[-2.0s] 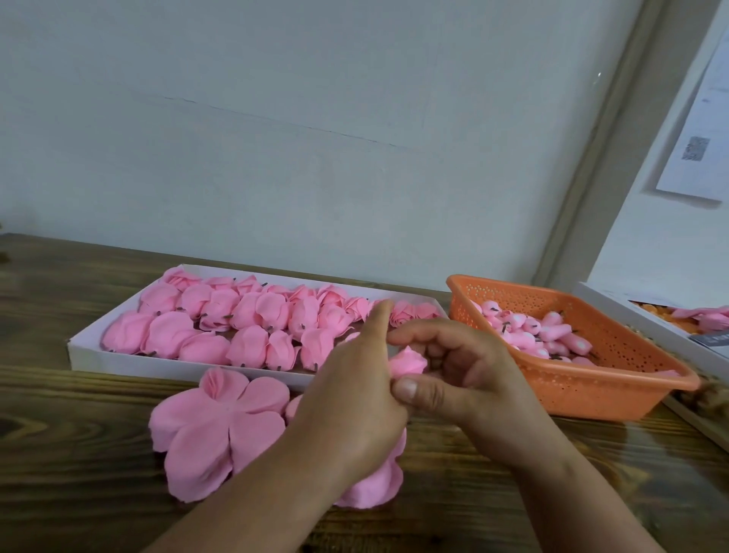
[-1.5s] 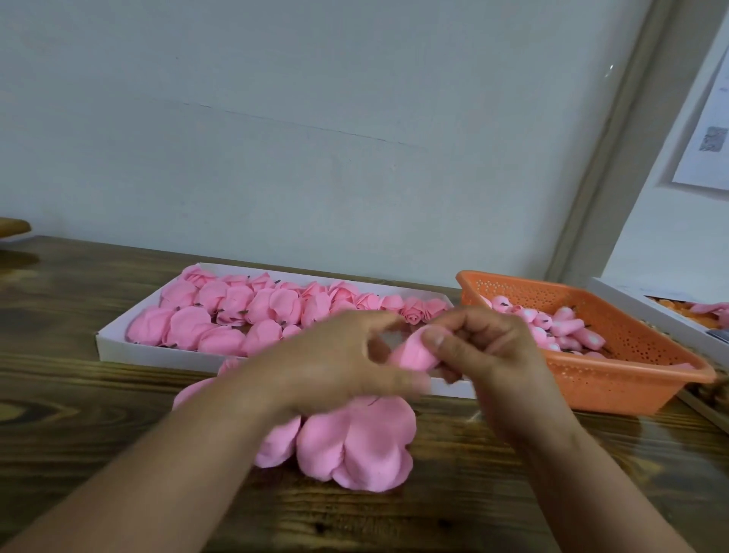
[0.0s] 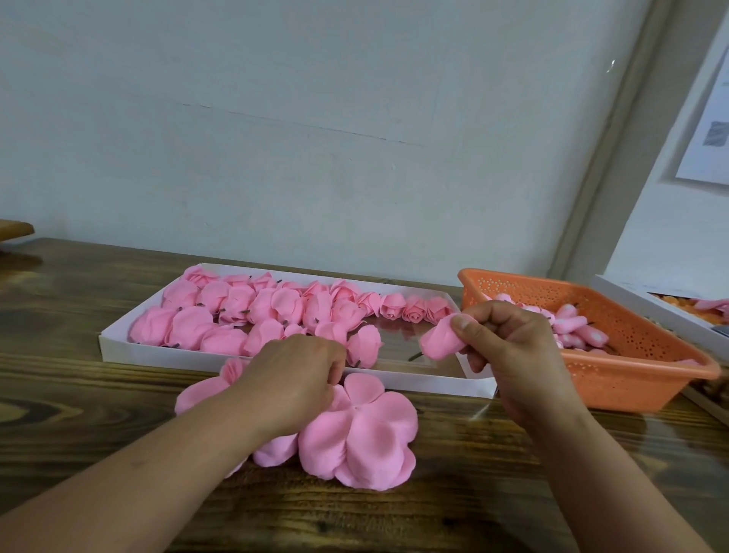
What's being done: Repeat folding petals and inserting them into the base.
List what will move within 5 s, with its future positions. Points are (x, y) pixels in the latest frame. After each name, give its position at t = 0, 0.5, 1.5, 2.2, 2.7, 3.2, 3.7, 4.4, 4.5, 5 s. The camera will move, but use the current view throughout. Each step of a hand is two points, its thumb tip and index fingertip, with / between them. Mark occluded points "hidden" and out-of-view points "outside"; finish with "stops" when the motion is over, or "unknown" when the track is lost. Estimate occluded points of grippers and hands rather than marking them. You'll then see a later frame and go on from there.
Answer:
pink rosebud with short stem: (443, 339) (441, 339) (436, 328) (421, 345) (410, 358) (398, 374) (399, 363) (428, 341) (430, 336) (407, 345)
pink five-petal sheet: (362, 420) (363, 395) (386, 348) (387, 370) (391, 384) (384, 392) (386, 390) (396, 367) (386, 358) (386, 366)
left hand: (335, 377)/(339, 383) (343, 362)/(347, 369) (375, 350)/(400, 325) (382, 352)/(390, 343) (382, 350)/(400, 350) (380, 369)/(402, 376) (387, 337)/(413, 351) (374, 332)/(400, 343) (403, 328)/(420, 352) (381, 329)/(397, 339)
right hand: (451, 318)/(449, 328) (450, 322)/(447, 329) (450, 310)/(447, 320) (428, 326)/(429, 335) (417, 339)/(416, 348) (397, 363)/(395, 374) (403, 354)/(404, 363) (438, 317)/(438, 335) (444, 316)/(441, 336) (420, 324)/(425, 346)

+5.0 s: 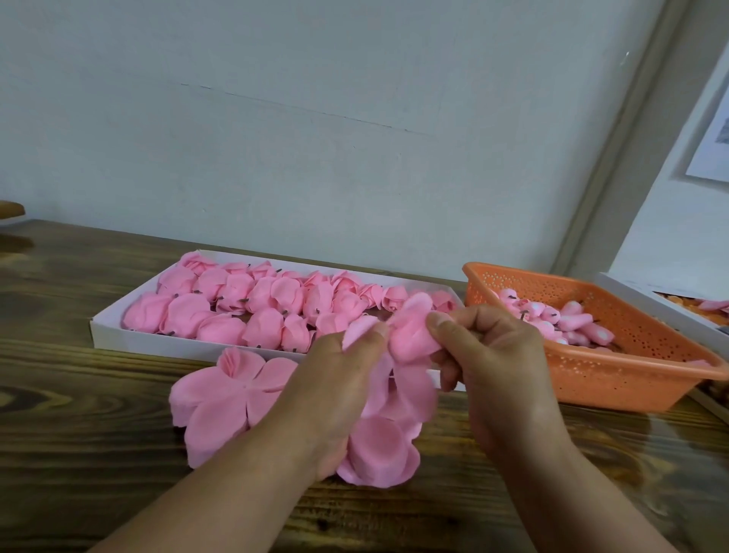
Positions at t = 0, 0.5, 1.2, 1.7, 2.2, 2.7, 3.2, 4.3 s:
pink rosebud with short stem: (415, 337) (408, 352) (420, 362) (421, 350) (421, 343) (420, 343) (411, 351) (409, 370)
pink five-petal sheet: (396, 359) (396, 382) (408, 401) (412, 390) (407, 379) (408, 373) (392, 374) (389, 389)
left hand: (388, 321)/(403, 331) (393, 323)/(423, 351) (419, 365)/(423, 376) (421, 357)/(431, 360) (414, 349)/(427, 348) (381, 333)/(395, 345) (367, 332)/(365, 349) (382, 339)/(397, 350)
right hand: (429, 317)/(435, 339) (408, 331)/(406, 341) (421, 343)/(420, 345) (428, 328)/(430, 343) (421, 344)/(406, 327) (426, 329)/(425, 339) (413, 342)/(409, 340) (422, 363)/(405, 347)

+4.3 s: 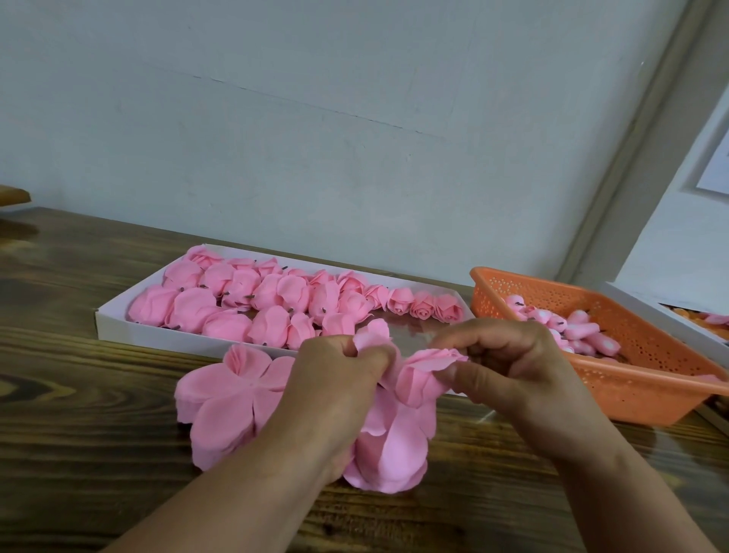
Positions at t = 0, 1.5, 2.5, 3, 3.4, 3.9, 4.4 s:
pink rosebud with short stem: (424, 375) (422, 386) (422, 381) (426, 381) (425, 367) (435, 357) (436, 358)
pink five-petal sheet: (401, 393) (408, 426) (407, 427) (412, 422) (411, 406) (413, 392) (426, 393)
left hand: (392, 342)/(408, 354) (404, 343)/(425, 381) (404, 327)/(425, 354) (424, 377)/(437, 374) (413, 346)/(427, 361) (406, 355)/(416, 385) (405, 361)/(435, 352)
right hand: (436, 369)/(421, 352) (420, 372)/(409, 377) (419, 369)/(428, 369) (415, 356)/(425, 364) (426, 345)/(434, 355) (444, 336)/(448, 345) (441, 338)/(447, 352)

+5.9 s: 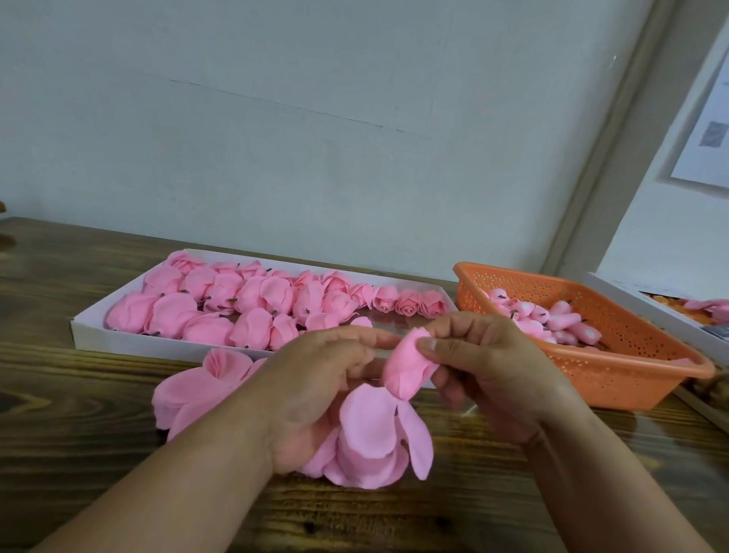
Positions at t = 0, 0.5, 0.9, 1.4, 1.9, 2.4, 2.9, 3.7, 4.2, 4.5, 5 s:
pink rosebud with short stem: (408, 365) (424, 356) (407, 364) (392, 362) (392, 351) (397, 358) (390, 354) (398, 342) (406, 334) (404, 334) (390, 318)
pink five-petal sheet: (396, 401) (423, 373) (406, 384) (389, 386) (386, 382) (393, 387) (388, 383) (398, 342) (406, 334) (404, 334) (390, 318)
left hand: (380, 366)/(414, 361) (408, 396)/(425, 328) (406, 354)/(412, 337) (389, 340)/(396, 352) (407, 357)/(396, 335) (411, 366)/(405, 349) (401, 361)/(398, 343) (410, 344)/(420, 328) (381, 293)/(423, 314) (394, 334)/(406, 326) (385, 311)/(421, 312)
right hand: (418, 350)/(416, 359) (427, 339)/(430, 349) (408, 348)/(410, 360) (398, 352)/(403, 364) (406, 359)/(395, 357) (405, 338)/(417, 360) (404, 324)/(403, 326) (391, 350)/(399, 352) (402, 344)/(417, 350) (400, 346)/(408, 352) (461, 301)/(445, 315)

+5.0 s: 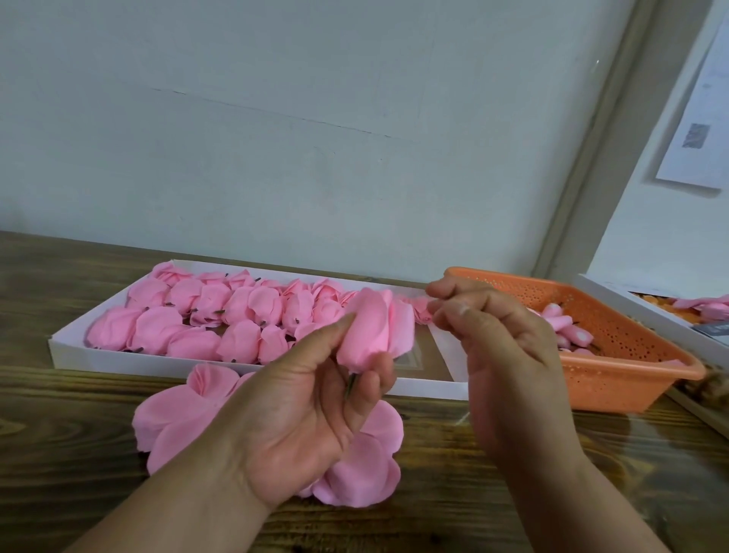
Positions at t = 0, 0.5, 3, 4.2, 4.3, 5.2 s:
pink rosebud with short stem: (375, 332) (384, 340) (327, 362) (328, 300) (329, 295) (383, 359)
pink five-petal sheet: (375, 332) (384, 340) (326, 362) (328, 300) (329, 295) hidden
left hand: (367, 328)/(407, 323) (368, 331)/(408, 333) (364, 316)/(359, 359) (333, 230)/(345, 288) (341, 232)/(338, 281) (399, 331)/(377, 347)
right hand: (448, 312)/(432, 326) (403, 340)/(405, 350) (409, 326)/(406, 332) (421, 310)/(434, 303) (448, 302)/(460, 296) (483, 308)/(491, 298)

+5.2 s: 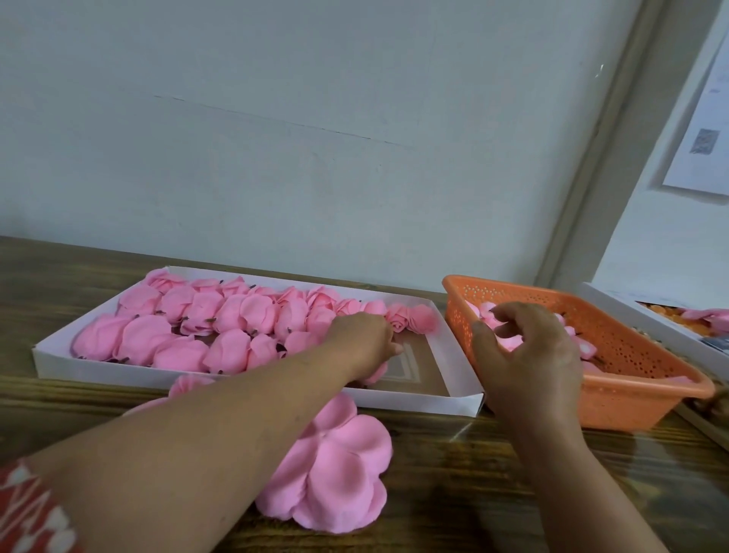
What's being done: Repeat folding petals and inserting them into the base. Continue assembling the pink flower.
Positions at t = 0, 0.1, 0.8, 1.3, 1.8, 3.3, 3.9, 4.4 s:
pink foam bud core: hidden hidden hidden hidden hidden (451, 297) (423, 325) (415, 333)
pink five-petal sheet: (188, 385) (188, 385) (188, 385) (188, 385) (188, 385) (172, 425) (165, 435) (180, 450)
left hand: (394, 342)/(371, 358) (386, 341)/(370, 362) (396, 355)/(377, 355) (405, 350)/(381, 354) (296, 341)/(286, 342) (237, 353)/(246, 353) (232, 353)/(218, 370) (240, 389)/(256, 390)
right hand: (478, 320)/(487, 310) (480, 320)/(489, 309) (551, 353)/(545, 326) (500, 343)/(494, 345) (512, 346)/(499, 351) (446, 301)/(453, 311) (425, 338)/(432, 340) (412, 341)/(423, 357)

